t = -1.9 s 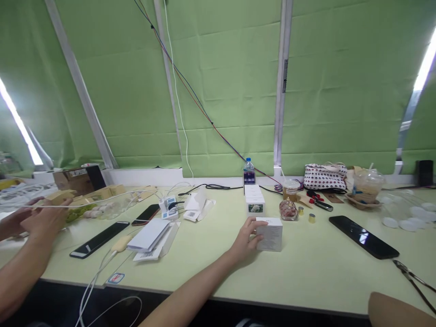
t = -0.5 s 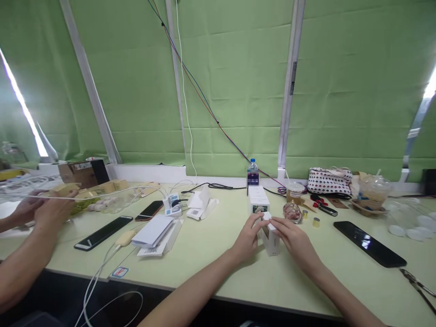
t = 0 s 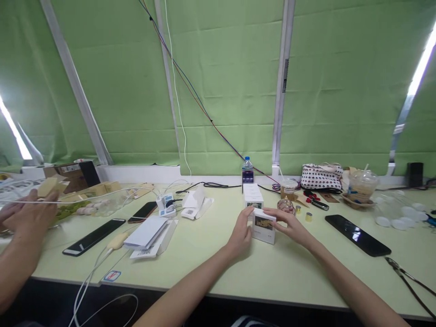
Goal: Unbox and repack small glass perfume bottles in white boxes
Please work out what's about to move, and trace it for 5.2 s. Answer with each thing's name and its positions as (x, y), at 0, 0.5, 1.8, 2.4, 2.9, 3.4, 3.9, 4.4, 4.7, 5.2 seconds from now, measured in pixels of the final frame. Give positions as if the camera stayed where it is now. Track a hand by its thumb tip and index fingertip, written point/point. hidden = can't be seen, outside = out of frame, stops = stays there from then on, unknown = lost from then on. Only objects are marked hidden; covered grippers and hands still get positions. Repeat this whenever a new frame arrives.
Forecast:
white perfume box with yellow picture: (264, 226) (262, 221) (253, 217) (257, 211) stops
white perfume box with pink picture: (195, 211) (195, 211) (195, 211) (195, 211) (201, 205) (205, 187) (263, 219) (280, 234) (281, 250) (280, 251)
white cardboard insert: (194, 198) (194, 198) (190, 202) (249, 221) (252, 241) (235, 236) (220, 230) stops
left hand: (252, 228)/(256, 210) (255, 228)/(257, 213) (199, 201)/(193, 199) (227, 233)/(227, 236) (207, 204)/(197, 197) (203, 186)/(208, 184) (256, 216)/(264, 216) (258, 234)/(248, 236) (249, 217)/(247, 212) (249, 217)/(250, 201)
right hand: (271, 222)/(262, 214) (270, 222)/(262, 212) (256, 230)/(249, 221) (260, 234)/(262, 219) (265, 241)/(261, 226) (244, 255)/(232, 236) (280, 208)/(269, 209) (279, 210)/(280, 222) (280, 210)/(285, 223) (271, 221)/(272, 228)

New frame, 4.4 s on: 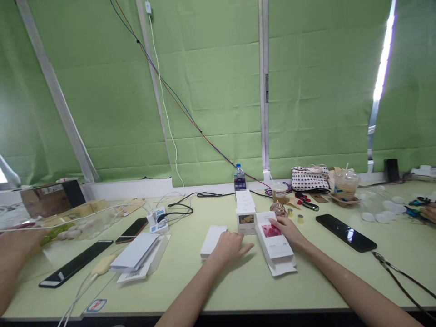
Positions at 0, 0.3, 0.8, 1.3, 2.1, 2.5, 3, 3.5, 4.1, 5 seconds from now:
white perfume box with pink picture: (274, 241) (276, 258) (275, 259) (274, 261) (272, 247) (273, 248) (267, 257) (268, 251) (260, 255) (260, 255)
white cardboard insert: (213, 243) (213, 243) (213, 243) (213, 243) (213, 243) (213, 243) (213, 243) (206, 245) (224, 236) (261, 222)
left hand: (253, 243)/(243, 246) (243, 226)/(240, 221) (243, 227)/(243, 210) (246, 228)/(244, 210) (263, 235)/(261, 233) (264, 242)/(261, 230) (267, 248)/(263, 236) (232, 214)/(230, 211) (232, 242)/(234, 212) (267, 242)/(254, 207)
right hand: (271, 217)/(274, 228) (272, 216)/(278, 229) (265, 228)/(267, 235) (265, 244)/(262, 237) (271, 224)/(274, 223) (280, 208)/(277, 220) (274, 213)/(272, 229) (271, 227)/(275, 228) (271, 221)/(270, 223) (270, 224)/(269, 206)

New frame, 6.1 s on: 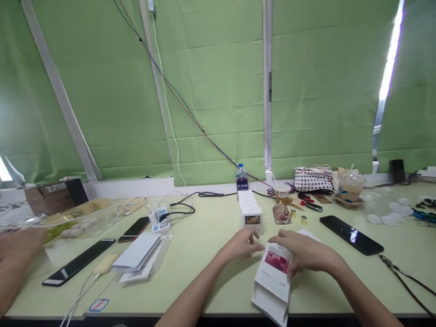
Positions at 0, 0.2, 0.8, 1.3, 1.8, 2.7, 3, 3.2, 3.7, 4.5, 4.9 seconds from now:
white perfume box with pink picture: (274, 275) (272, 277) (249, 238) (251, 228) (256, 228) (245, 227) (248, 223) (252, 229) (256, 240) (255, 235) (255, 234)
left hand: (265, 250)/(260, 242) (258, 248)/(260, 249) (232, 209)/(241, 209) (250, 225)/(242, 205) (255, 237)/(251, 227) (258, 247)/(260, 249) (264, 253)/(263, 245) (269, 255)/(264, 229) (266, 259)/(268, 230) (269, 252)/(258, 220) (268, 251)/(259, 221)
right hand: (289, 277)/(268, 245) (292, 294)/(261, 256) (260, 255)/(251, 235) (264, 218)/(250, 227) (275, 216)/(270, 228) (267, 224)/(258, 220) (271, 224)/(260, 217) (271, 227)/(261, 220) (269, 234)/(259, 226) (269, 231)/(259, 216) (268, 225)/(260, 211)

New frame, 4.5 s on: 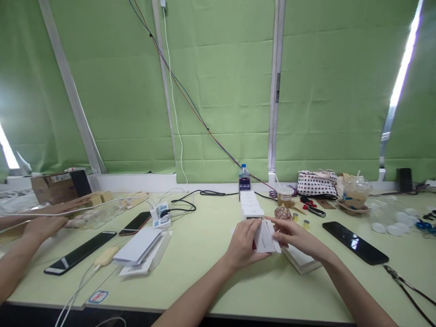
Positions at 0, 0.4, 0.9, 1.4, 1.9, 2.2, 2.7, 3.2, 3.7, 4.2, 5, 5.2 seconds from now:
white perfume box with pink picture: (259, 236) (259, 235) (259, 236) (259, 239) (262, 240) (262, 242) (264, 242) (260, 234) (261, 235) (266, 229) (270, 248) (267, 247)
left hand: (271, 254)/(262, 221) (270, 253)/(262, 222) (271, 254)/(263, 223) (269, 256)/(263, 225) (269, 259)/(270, 230) (270, 261)/(269, 233) (269, 261)/(271, 240) (264, 248)/(274, 245) (276, 269)/(283, 270) (264, 244)/(253, 211) (266, 248)/(256, 237) (255, 229)/(253, 235)
right hand: (272, 233)/(262, 217) (271, 227)/(263, 212) (269, 229)/(261, 213) (272, 232)/(262, 216) (274, 248)/(261, 218) (272, 252)/(260, 220) (274, 256)/(260, 221) (280, 253)/(269, 242) (268, 234)/(267, 231) (276, 226)/(272, 208) (278, 222)/(278, 233) (277, 228)/(277, 232)

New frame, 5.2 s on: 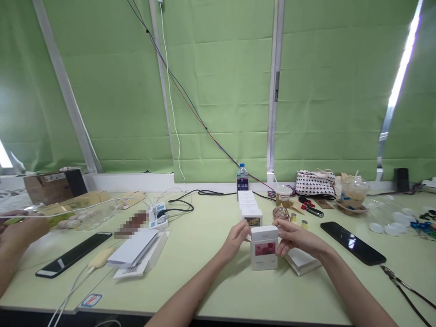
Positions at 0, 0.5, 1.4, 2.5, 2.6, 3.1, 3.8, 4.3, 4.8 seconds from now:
white perfume box with pink picture: (264, 249) (266, 249) (265, 250) (262, 255) (261, 255) (260, 253) (250, 250) (256, 249) (261, 252)
left hand: (252, 231)/(250, 236) (255, 242)/(254, 238) (258, 253)/(262, 223) (272, 267)/(262, 232) (270, 264)/(260, 231) (267, 265)/(260, 229) (236, 225)/(264, 241) (258, 256)/(257, 224) (266, 267)/(261, 226)
right hand: (275, 230)/(275, 233) (274, 238)/(272, 239) (275, 225)/(270, 227) (274, 236)/(272, 234) (277, 237)/(275, 236) (265, 236)/(271, 252) (271, 222)/(273, 224) (270, 222)/(277, 238) (273, 236)/(284, 247)

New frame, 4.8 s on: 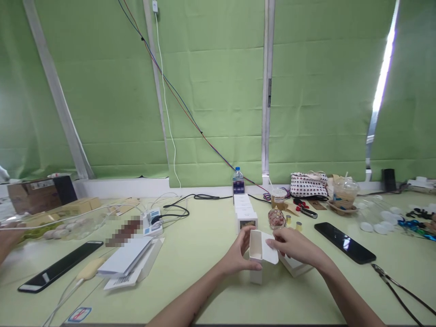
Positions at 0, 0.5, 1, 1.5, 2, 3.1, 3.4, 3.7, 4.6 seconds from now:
white perfume box with pink picture: (257, 256) (255, 249) (256, 247) (255, 246) (251, 239) stops
white cardboard insert: (296, 260) (296, 260) (296, 260) (296, 260) (295, 256) (305, 265) (305, 271) (299, 259) (299, 266)
left hand: (261, 271)/(257, 230) (251, 248)/(253, 222) (257, 248)/(251, 222) (252, 242)/(249, 224) (246, 238)/(240, 218) (287, 273)/(288, 275) (286, 273)/(287, 272) (283, 259)/(279, 264) (284, 256)/(271, 254)
right hand: (268, 239)/(279, 249) (269, 228)/(285, 243) (280, 225)/(288, 235) (288, 234)/(288, 234) (302, 269)/(281, 238) (288, 242)/(283, 244) (286, 249)/(290, 249) (289, 228)/(296, 235) (285, 237)/(292, 238)

